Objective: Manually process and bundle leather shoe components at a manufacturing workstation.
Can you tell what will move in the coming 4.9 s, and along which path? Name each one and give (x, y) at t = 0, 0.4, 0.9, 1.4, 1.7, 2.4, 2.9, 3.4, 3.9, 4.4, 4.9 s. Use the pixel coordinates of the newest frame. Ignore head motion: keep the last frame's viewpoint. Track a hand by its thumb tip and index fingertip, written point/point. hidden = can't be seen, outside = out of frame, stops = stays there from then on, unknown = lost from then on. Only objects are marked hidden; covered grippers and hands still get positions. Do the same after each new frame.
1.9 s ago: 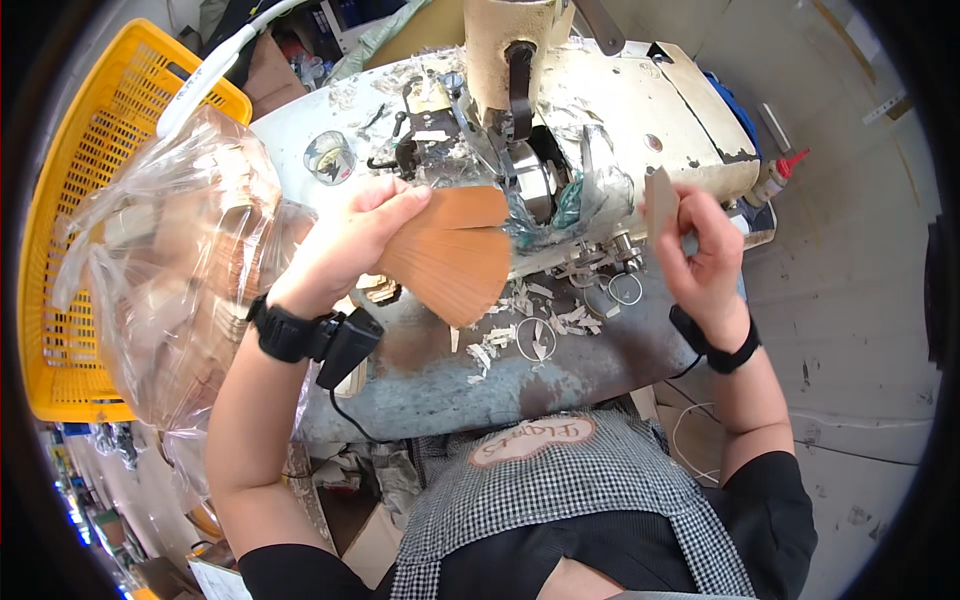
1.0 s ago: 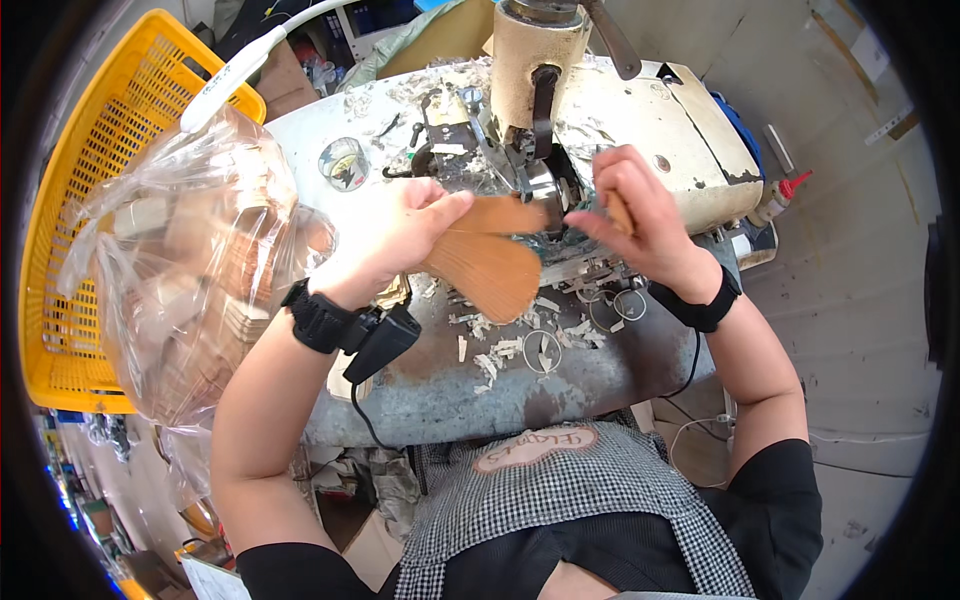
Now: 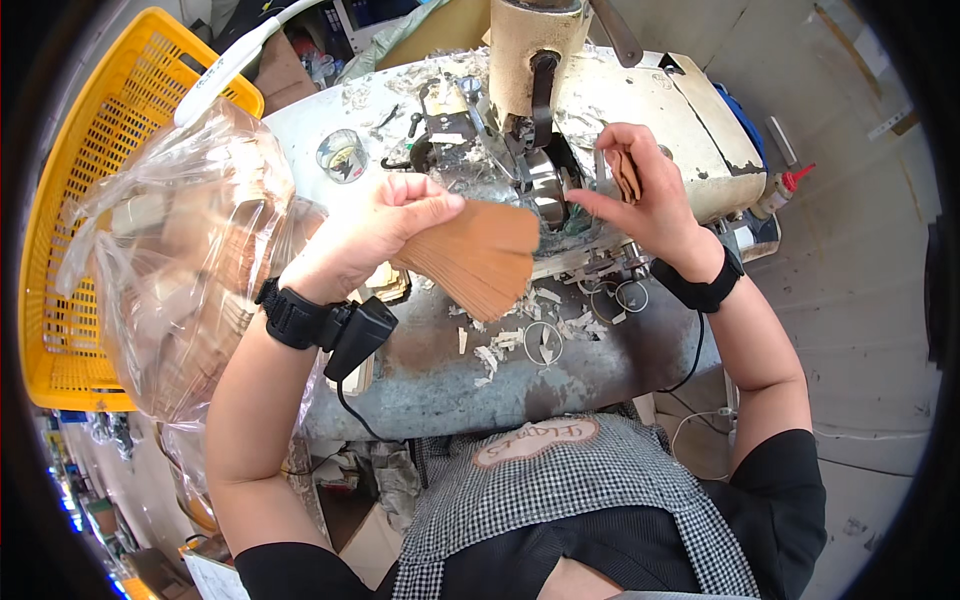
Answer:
fanned stack of tan leather pieces: (474, 253) (501, 266) (501, 262) (492, 257) (475, 268) (470, 245) (472, 249) (491, 259) (498, 258) (498, 254) (483, 239)
stack of brown leather pieces: (626, 174) (594, 188) (578, 199) (581, 203) (603, 182) (612, 178) (613, 177) (590, 187) (578, 200) (583, 197) (599, 186)
left hand: (462, 203)/(455, 221) (484, 207)/(472, 229) (484, 211)/(477, 225) (474, 199)/(461, 221) (456, 212)/(457, 228) (464, 202)/(460, 215) (462, 210)/(453, 223) (477, 218)/(467, 223) (481, 206)/(468, 222) (482, 203)/(459, 219) (471, 195)/(454, 207)
right hand: (577, 195)/(604, 158) (570, 214)/(585, 173) (564, 212)/(577, 175) (557, 209)/(573, 170) (569, 206)/(592, 163) (572, 202)/(595, 155) (576, 201)/(598, 154) (566, 203)/(585, 161) (562, 208)/(579, 166) (561, 212)/(576, 165) (565, 211)/(583, 157)

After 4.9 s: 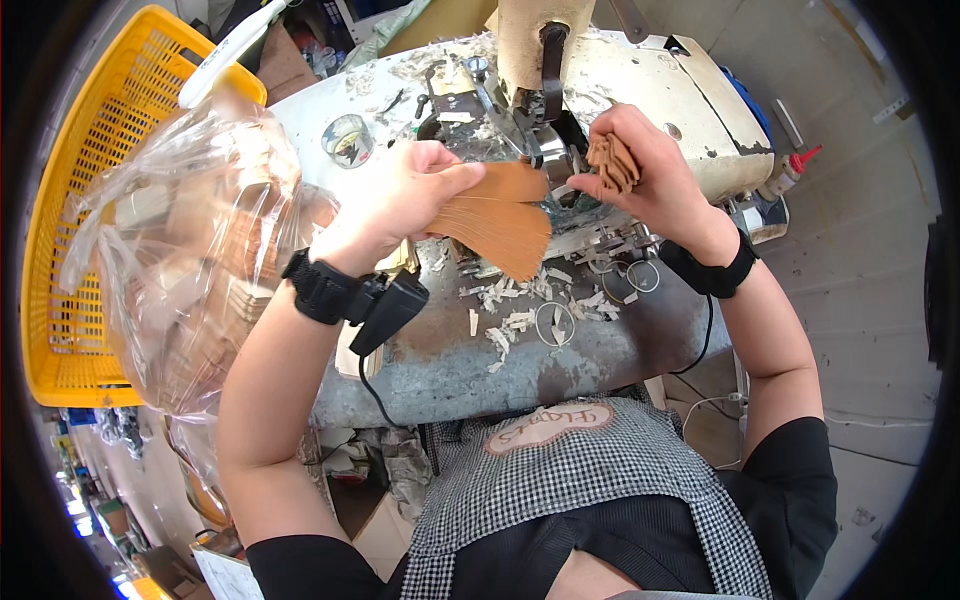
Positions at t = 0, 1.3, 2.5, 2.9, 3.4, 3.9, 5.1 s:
fanned stack of tan leather pieces: (495, 216) (514, 234) (493, 223) (506, 220) (501, 203) (519, 180) hidden
stack of brown leather pieces: (610, 162) (596, 168) (602, 161) (595, 170) (594, 169) (598, 171) (700, 162)
left hand: (483, 172)/(466, 185) (503, 180)/(482, 191) (494, 180)/(479, 196) (498, 178)/(488, 192) (494, 167)/(483, 174) (494, 161)/(482, 156) (692, 184)/(673, 161)
right hand: (577, 188)/(594, 134) (579, 183)/(588, 138) (586, 184)/(596, 134) (585, 189)/(587, 141) (585, 190)/(586, 137) (591, 198)/(587, 142) (733, 160)/(723, 127)

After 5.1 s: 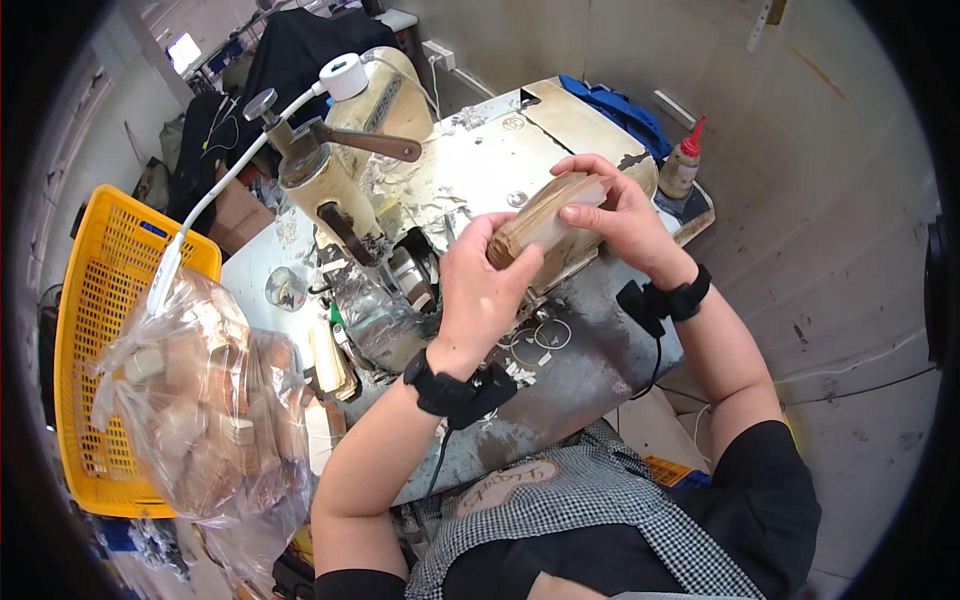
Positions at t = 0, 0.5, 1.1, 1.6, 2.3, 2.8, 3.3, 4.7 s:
stack of brown leather pieces: (546, 216) (539, 205) (525, 163) stops
left hand: (536, 245)/(520, 227) (522, 220)/(514, 186) (541, 389)/(537, 333) outside (265, 538)/(275, 535) (268, 499)/(278, 497) (275, 486)/(282, 488) (338, 448)/(302, 429)
right hand: (566, 202)/(555, 171) (543, 227)/(530, 184) (533, 168)/(547, 164) (447, 298)/(439, 285) (466, 206)/(460, 190) (396, 247)/(393, 228) (413, 236)/(404, 228) (448, 326)/(455, 320)

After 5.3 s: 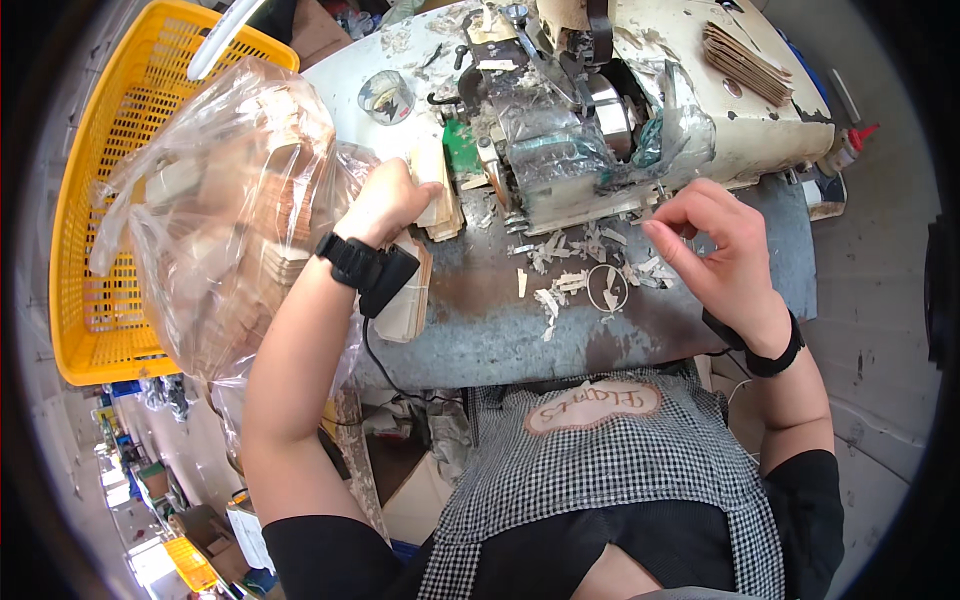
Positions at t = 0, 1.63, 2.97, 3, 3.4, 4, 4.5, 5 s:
stack of brown leather pieces: (746, 64) (746, 64) (746, 64) (746, 64) (746, 64) (746, 64) (748, 61) (733, 86)
stack of cream-backed leather pieces: (432, 183) (475, 248) (461, 239) (462, 237) (460, 241) (547, 260) (553, 268) (566, 275)
single brown leather strip: hidden hidden (594, 195) (594, 192) (601, 170) hidden hidden hidden
left hand: (437, 189)/(401, 178) (464, 220)/(496, 215) (457, 219)/(491, 200) (456, 220)/(489, 200) (457, 226)/(487, 202) (494, 202)/(563, 196) (554, 259)/(589, 254) (573, 272)/(596, 256)
right hand: (651, 230)/(664, 227) (547, 332)/(532, 313) (608, 173)/(604, 154) (605, 172)/(599, 157) (612, 144)/(606, 136) (583, 282)/(542, 260) (765, 82)/(765, 21) (762, 121)/(738, 58)

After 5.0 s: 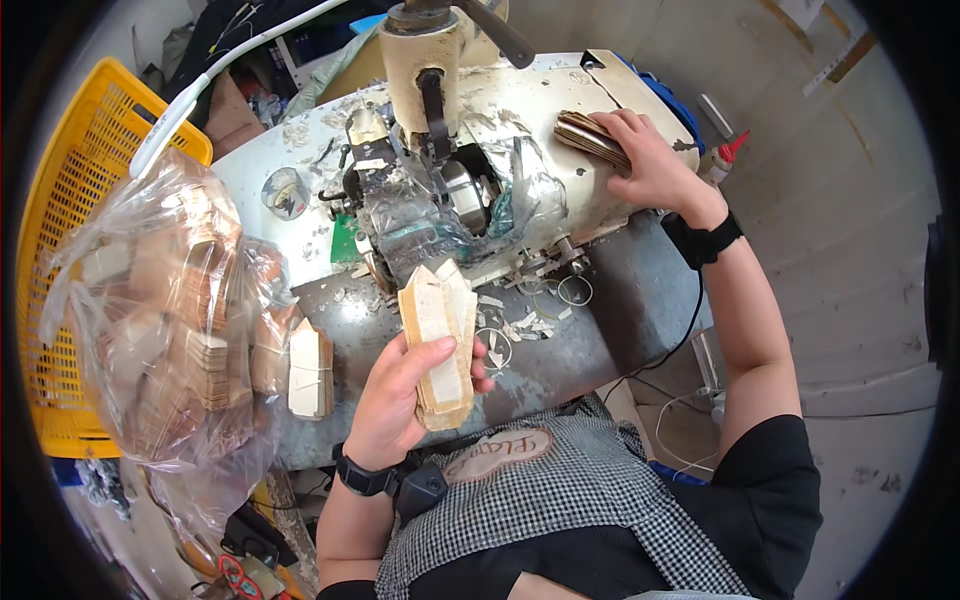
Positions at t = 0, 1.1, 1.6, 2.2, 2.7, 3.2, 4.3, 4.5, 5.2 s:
stack of cream-backed leather pieces: (439, 342) (464, 434) (480, 430) (452, 378) (441, 463) (396, 351) (375, 524) (354, 525) (350, 560)
white rubber band: (574, 291) hidden (577, 293) (431, 461) (484, 396) (401, 384) (401, 544) (375, 544) (372, 575)
left hand: (444, 338)/(466, 322) (481, 472)/(489, 398) (485, 472)/(484, 412) (455, 420)/(443, 339) (458, 450)/(471, 422) (480, 486)/(442, 422) (456, 529)/(449, 526) (521, 561)/(521, 561) (473, 519)/(473, 516)
right hand: (621, 167)/(594, 115) (546, 351)/(532, 312) (585, 292)/(586, 289) (489, 483)/(439, 381) (467, 405)/(406, 398) (404, 407)/(377, 362) (414, 562)/(389, 513) (386, 565)/(375, 516) (381, 597)/(369, 543)

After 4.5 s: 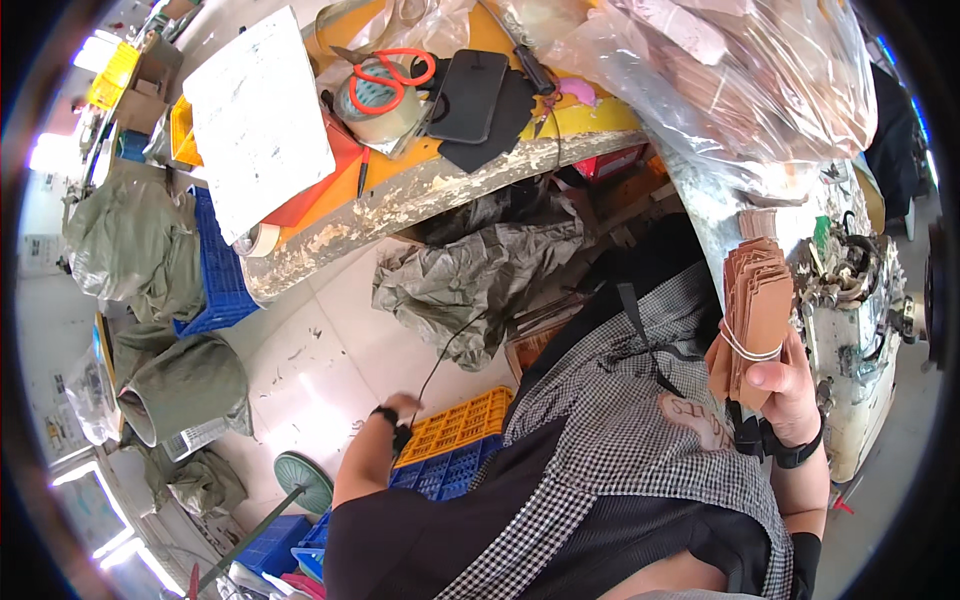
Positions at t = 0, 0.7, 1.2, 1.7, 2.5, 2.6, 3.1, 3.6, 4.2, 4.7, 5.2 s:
stack of cream-backed leather pieces: (753, 318) (684, 308) (686, 319) (684, 304) (603, 238) (608, 220) (511, 343) (468, 240) (597, 336) hidden hidden
white rubber band: (747, 351) (678, 344) (676, 359) (671, 347) (600, 266) (605, 249) (541, 351) (518, 297) (659, 339) hidden hidden
green woven sack: (473, 277) (473, 277) (473, 277) (478, 273) (428, 314) (400, 328) (365, 373) (513, 338) (411, 295) (424, 347) (365, 395)
left hand: (420, 411)/(417, 409) (472, 353)/(473, 351) (501, 347)/(500, 338) (508, 339)/(503, 329) (319, 361)/(339, 313) (318, 370)/(331, 324) (265, 357)/(251, 332) (454, 315)/(445, 295) (285, 418)/(298, 329) (256, 406)/(261, 363) (240, 425)/(240, 402)
right hand: (752, 378)/(723, 325) (676, 375)/(671, 317) (666, 381)/(673, 333) (663, 360)/(667, 318) (608, 274)/(579, 239) (611, 277)/(574, 225) (543, 392)/(502, 334) (505, 364)/(492, 264) (607, 368)/(622, 262) (489, 364)/(463, 333) (498, 380)/(514, 364)

